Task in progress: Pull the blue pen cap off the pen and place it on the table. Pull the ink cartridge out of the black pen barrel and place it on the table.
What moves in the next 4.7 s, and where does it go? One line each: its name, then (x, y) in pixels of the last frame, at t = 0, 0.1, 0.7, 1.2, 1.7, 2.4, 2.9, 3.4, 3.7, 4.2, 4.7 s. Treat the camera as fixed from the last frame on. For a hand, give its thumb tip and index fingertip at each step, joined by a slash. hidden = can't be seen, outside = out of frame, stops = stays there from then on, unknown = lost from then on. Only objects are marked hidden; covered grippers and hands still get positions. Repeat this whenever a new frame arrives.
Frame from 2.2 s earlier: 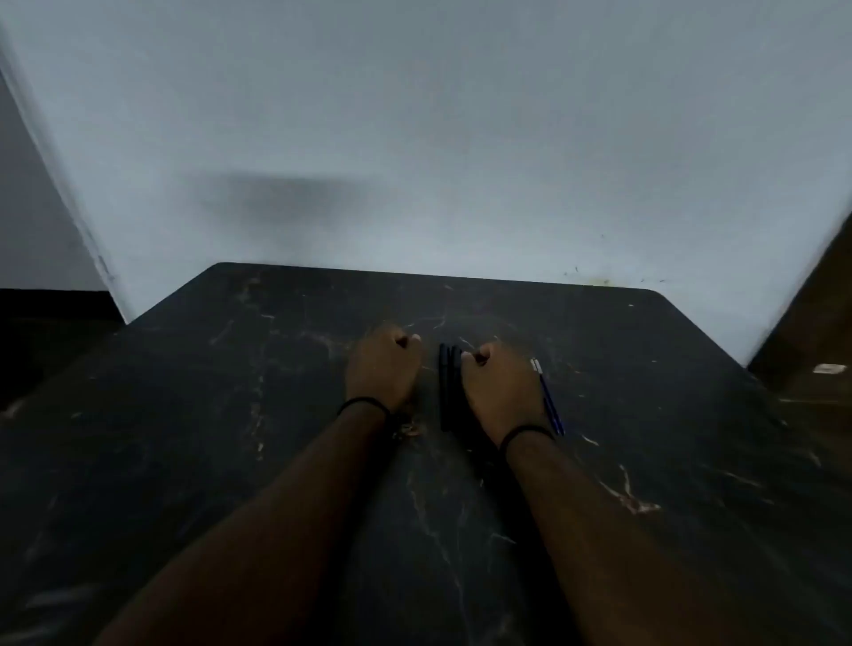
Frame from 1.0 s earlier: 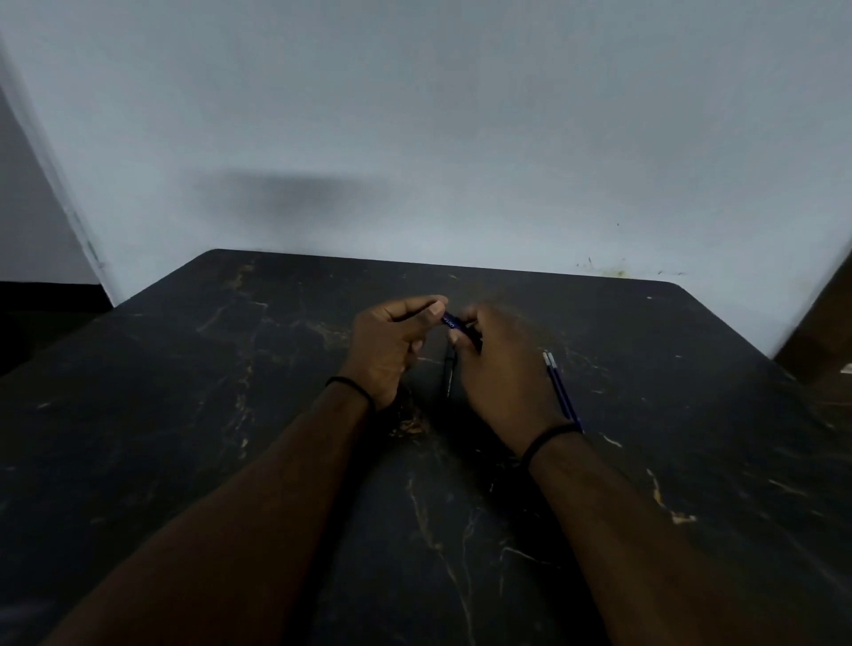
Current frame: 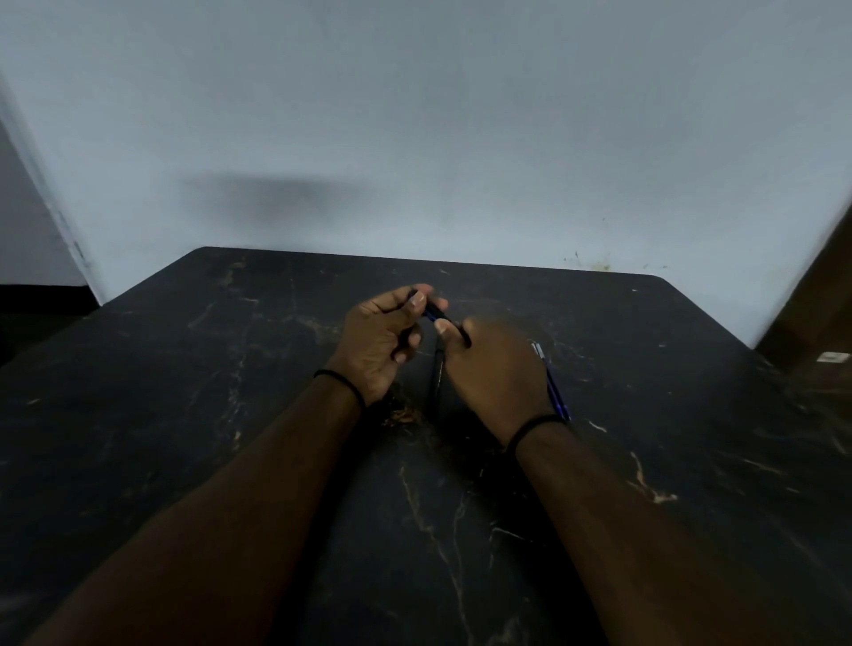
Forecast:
black pen barrel: (458, 332) (461, 332) (480, 328) (487, 312) (456, 353) (453, 353) (444, 344) (454, 346) stops
black pen grip with blue tip: hidden hidden (451, 308) (471, 287) (429, 295) (420, 298) (418, 295) (423, 290) (414, 298) (417, 299) (421, 301)
left hand: (421, 300)/(431, 297) (419, 300)/(431, 295) (373, 313)/(363, 335) (386, 294)/(382, 308) (418, 292)/(439, 283) (414, 286)/(443, 284) (411, 279)/(432, 283) (418, 290)/(437, 280) (415, 297)/(425, 287) (415, 299)/(426, 291) (417, 300)/(429, 294)
right hand: (445, 318)/(466, 356) (445, 317)/(467, 359) (460, 306)/(489, 355) (476, 305)/(472, 306) (447, 316)/(422, 332) (438, 313)/(436, 345) (434, 310)/(429, 344) (444, 311)/(425, 329) (444, 312)/(431, 325) (446, 317)/(427, 335) (445, 317)/(429, 336)

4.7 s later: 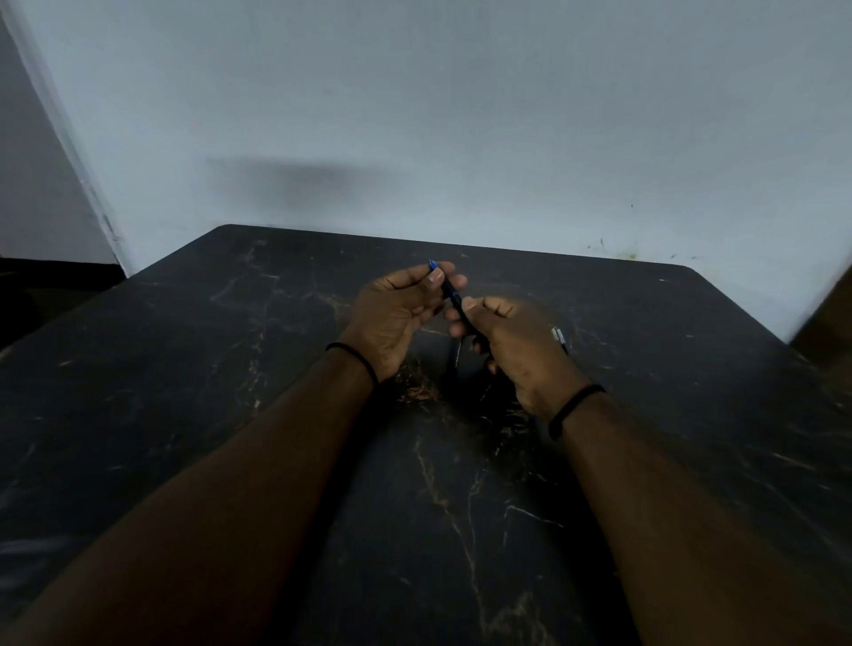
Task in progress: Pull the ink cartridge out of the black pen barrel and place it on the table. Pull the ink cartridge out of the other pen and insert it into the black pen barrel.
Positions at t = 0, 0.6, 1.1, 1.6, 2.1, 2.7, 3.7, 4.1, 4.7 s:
black pen barrel: (471, 328) (470, 328) (477, 337) (480, 326) (484, 326) (506, 305) (536, 308) (532, 309) (526, 309)
black pen grip with blue tip: (442, 278) (440, 278) (429, 270) (409, 310) (407, 324) (404, 340) stops
blue ink cartridge: hidden hidden (448, 296) (451, 278) (455, 280) (503, 232) (620, 300) (609, 339) (603, 345)
left hand: (438, 278)/(450, 273) (436, 277)/(448, 272) (422, 263)/(433, 263) (416, 279)/(400, 306) (426, 315)/(396, 331) (509, 319)/(517, 320) (532, 328)/(530, 324) (541, 327)/(536, 305) (534, 318)/(523, 307)
right hand: (465, 296)/(449, 314) (455, 310)/(457, 310) (455, 304)/(451, 313) (465, 296)/(459, 303) (469, 297)/(463, 304) (502, 257)/(501, 254) (618, 304)/(626, 324) (610, 339)/(622, 356) (614, 346)/(631, 357)

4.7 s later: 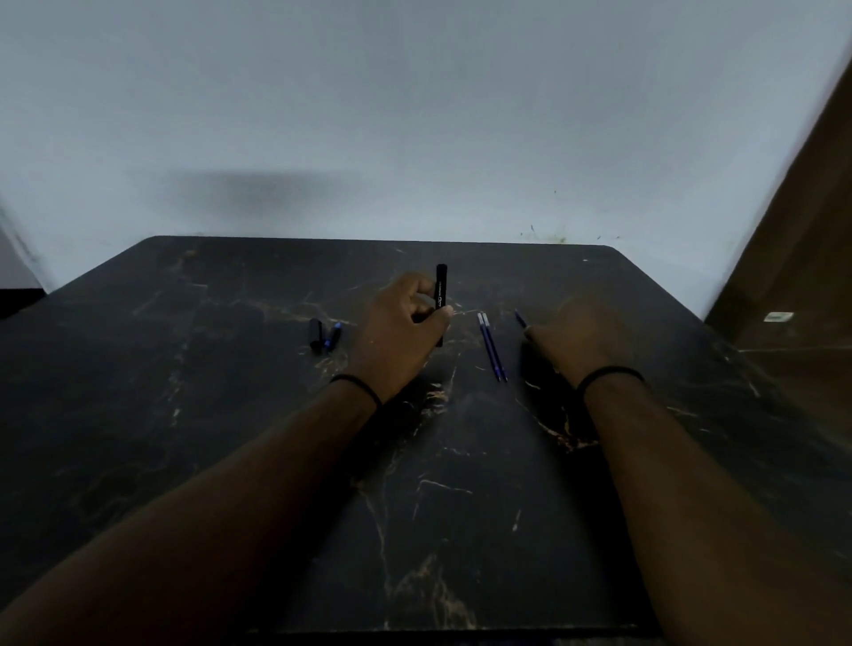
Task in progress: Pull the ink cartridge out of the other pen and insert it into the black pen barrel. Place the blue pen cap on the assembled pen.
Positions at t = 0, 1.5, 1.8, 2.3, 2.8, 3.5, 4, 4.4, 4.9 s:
black pen barrel: (441, 296) (445, 298) (447, 298) (434, 293) (427, 295) (437, 300) (436, 290) (459, 298) (442, 333)
black pen grip with blue tip: (333, 337) (333, 337) (333, 337) (333, 337) (333, 337) (333, 337) (333, 337) (341, 324) (352, 306)
blue ink cartridge: (495, 346) (495, 346) (481, 326) (487, 256) (501, 252) (505, 240) (441, 236) (464, 238) (425, 274)
left hand: (448, 304)/(438, 294) (453, 310)/(443, 300) (454, 311)/(445, 301) (440, 305)/(433, 293) (427, 307)/(424, 298) (437, 310)/(435, 293) (446, 300)/(437, 286) (405, 269)/(401, 292) (350, 322)/(325, 323)
right hand: (533, 325)/(549, 334) (489, 334)/(505, 346) (479, 337)/(495, 343) (489, 280)/(493, 285) (505, 251)/(504, 239) (505, 245)/(499, 234) (465, 257)/(478, 234) (458, 268)/(464, 271) (429, 297)/(435, 302)

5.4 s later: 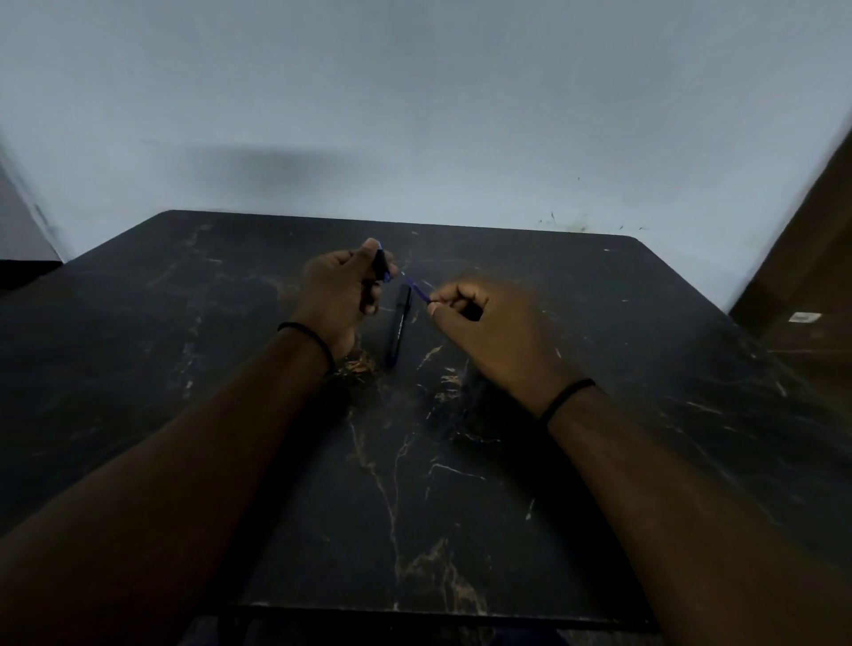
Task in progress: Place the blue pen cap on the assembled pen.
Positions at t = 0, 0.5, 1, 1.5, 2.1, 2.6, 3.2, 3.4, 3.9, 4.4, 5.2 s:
black pen barrel: (463, 313) (460, 320) (463, 309) (479, 296) (480, 286) (470, 289) (473, 289) (470, 290) (473, 290) (471, 293) (468, 295)
black pen grip with blue tip: (382, 264) (392, 268) (398, 264) (403, 259) (432, 252) (418, 260) (414, 263) (412, 264) stops
blue ink cartridge: (418, 289) (413, 302) (419, 291) (437, 281) hidden hidden hidden hidden hidden hidden hidden
left hand: (373, 243)/(391, 266) (384, 248)/(404, 268) (387, 249)/(407, 265) (401, 257)/(405, 263) (429, 267)/(429, 268) (424, 262)/(434, 263) (420, 266)/(426, 271) stops
right hand: (432, 302)/(430, 309) (427, 314)/(424, 316) (427, 302)/(431, 308) (449, 292)/(444, 281) (463, 293)/(478, 293) (449, 297)/(465, 279) (453, 290)/(452, 271) (456, 294)/(455, 278) (454, 287)/(447, 279) (454, 283)/(458, 297) (454, 281)/(453, 300)

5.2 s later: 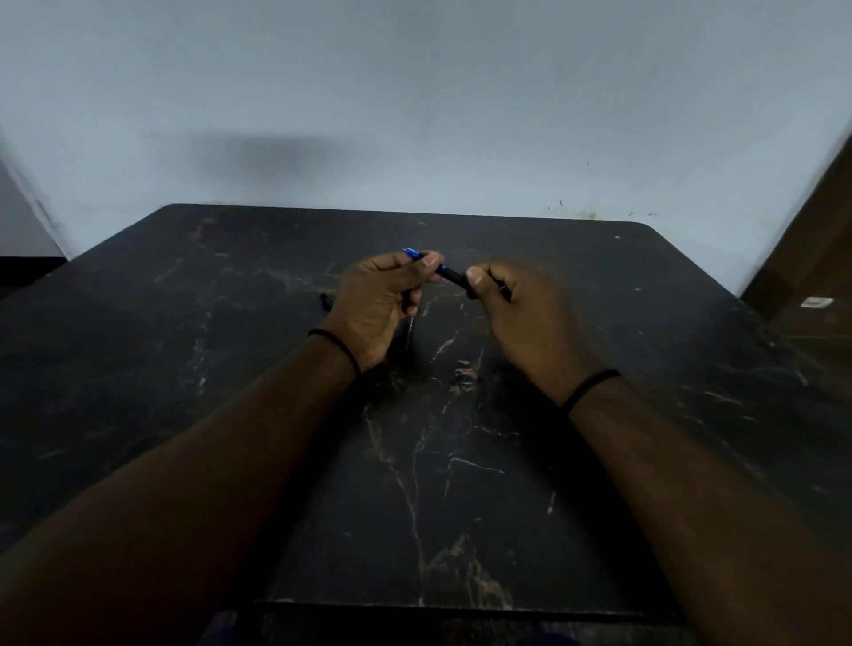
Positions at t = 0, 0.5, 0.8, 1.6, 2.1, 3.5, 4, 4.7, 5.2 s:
black pen barrel: (482, 286) (481, 286) (485, 288) (485, 289) (481, 288) (483, 296) (487, 301) (488, 303) (482, 296)
black pen grip with blue tip: (425, 261) (426, 260) (427, 262) (429, 264) (429, 262) (433, 273) (433, 274) (439, 281) (433, 274)
left hand: (430, 262)/(437, 266) (431, 261)/(438, 266) (431, 263)/(439, 268) (435, 267)/(445, 265) (438, 262)/(445, 263) (442, 271)/(448, 278) (444, 272)/(451, 275) (443, 279)/(449, 283) (439, 268)/(443, 286)
right hand: (468, 272)/(467, 291) (462, 276)/(468, 282) (468, 277)/(473, 300) (462, 291)/(471, 293) (460, 291)/(467, 285) (467, 290)/(466, 285) stops

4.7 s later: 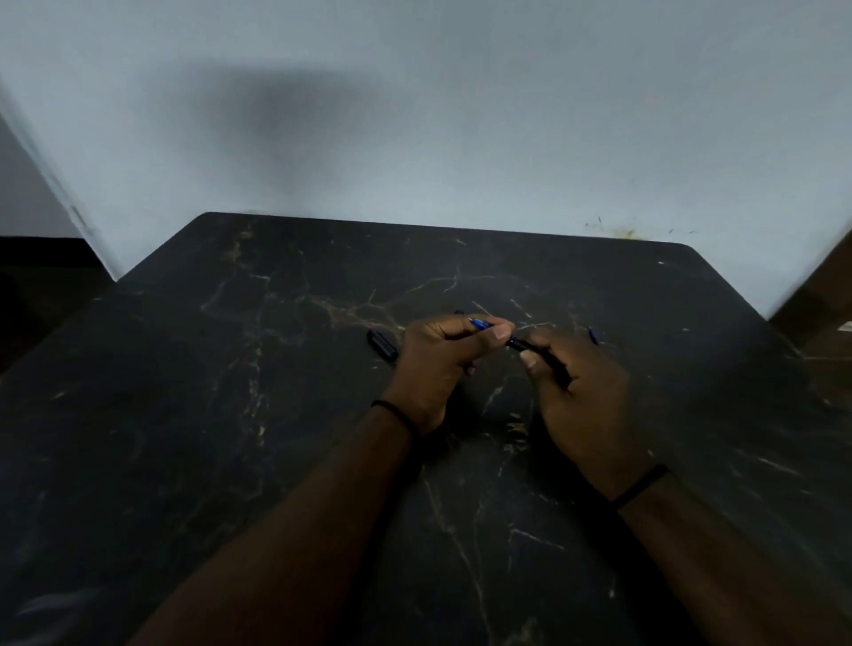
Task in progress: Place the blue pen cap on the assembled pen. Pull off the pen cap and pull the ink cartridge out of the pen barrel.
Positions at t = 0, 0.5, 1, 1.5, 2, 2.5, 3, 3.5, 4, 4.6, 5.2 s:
black pen barrel: (543, 358) (538, 353) (510, 325) (487, 338) (500, 343) (498, 353) (493, 355) (497, 348) (496, 350) (515, 333) hidden
dark blue pen cap: (382, 346) (382, 346) (395, 334) (407, 323) (419, 311) (421, 304) (427, 306) (466, 326) (469, 326) (500, 301) (419, 312)
black pen grip with blue tip: (493, 332) (489, 328) (479, 286) (460, 301) (465, 310) (458, 328) (455, 332) hidden hidden hidden hidden
left hand: (498, 332)/(502, 333) (496, 322)/(498, 339) (404, 305)/(386, 321) (388, 334)/(387, 348) (407, 308)/(418, 300) (402, 298)/(408, 289) (410, 301)/(422, 287) (451, 299)/(458, 300) (452, 294)/(461, 293) (481, 339)/(454, 351) (425, 316)/(406, 344)
right hand: (529, 349)/(523, 334) (525, 348)/(524, 360) (501, 321)/(502, 304) (474, 333)/(477, 315) (483, 335)/(482, 321) (483, 346)/(474, 332) (478, 347)/(474, 335) (488, 344)/(489, 336) (485, 344)/(490, 353) (512, 324)/(511, 343) (449, 344)/(472, 357)

